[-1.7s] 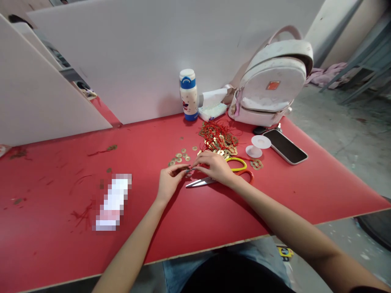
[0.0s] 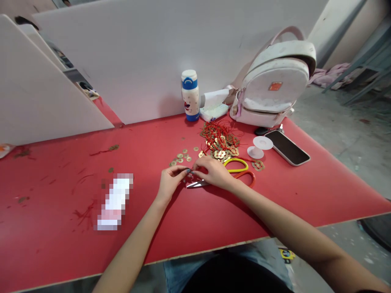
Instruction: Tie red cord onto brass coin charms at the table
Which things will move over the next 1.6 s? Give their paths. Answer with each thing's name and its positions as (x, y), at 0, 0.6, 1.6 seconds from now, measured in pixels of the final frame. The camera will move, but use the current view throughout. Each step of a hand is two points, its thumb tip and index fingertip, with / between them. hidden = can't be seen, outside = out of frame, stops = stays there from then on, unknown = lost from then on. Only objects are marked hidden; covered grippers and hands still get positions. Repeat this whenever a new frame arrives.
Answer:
red cord: (191, 171) (192, 173) (202, 162)
right hand: (193, 172)/(195, 173) (194, 174)/(194, 175) (222, 139)/(226, 150)

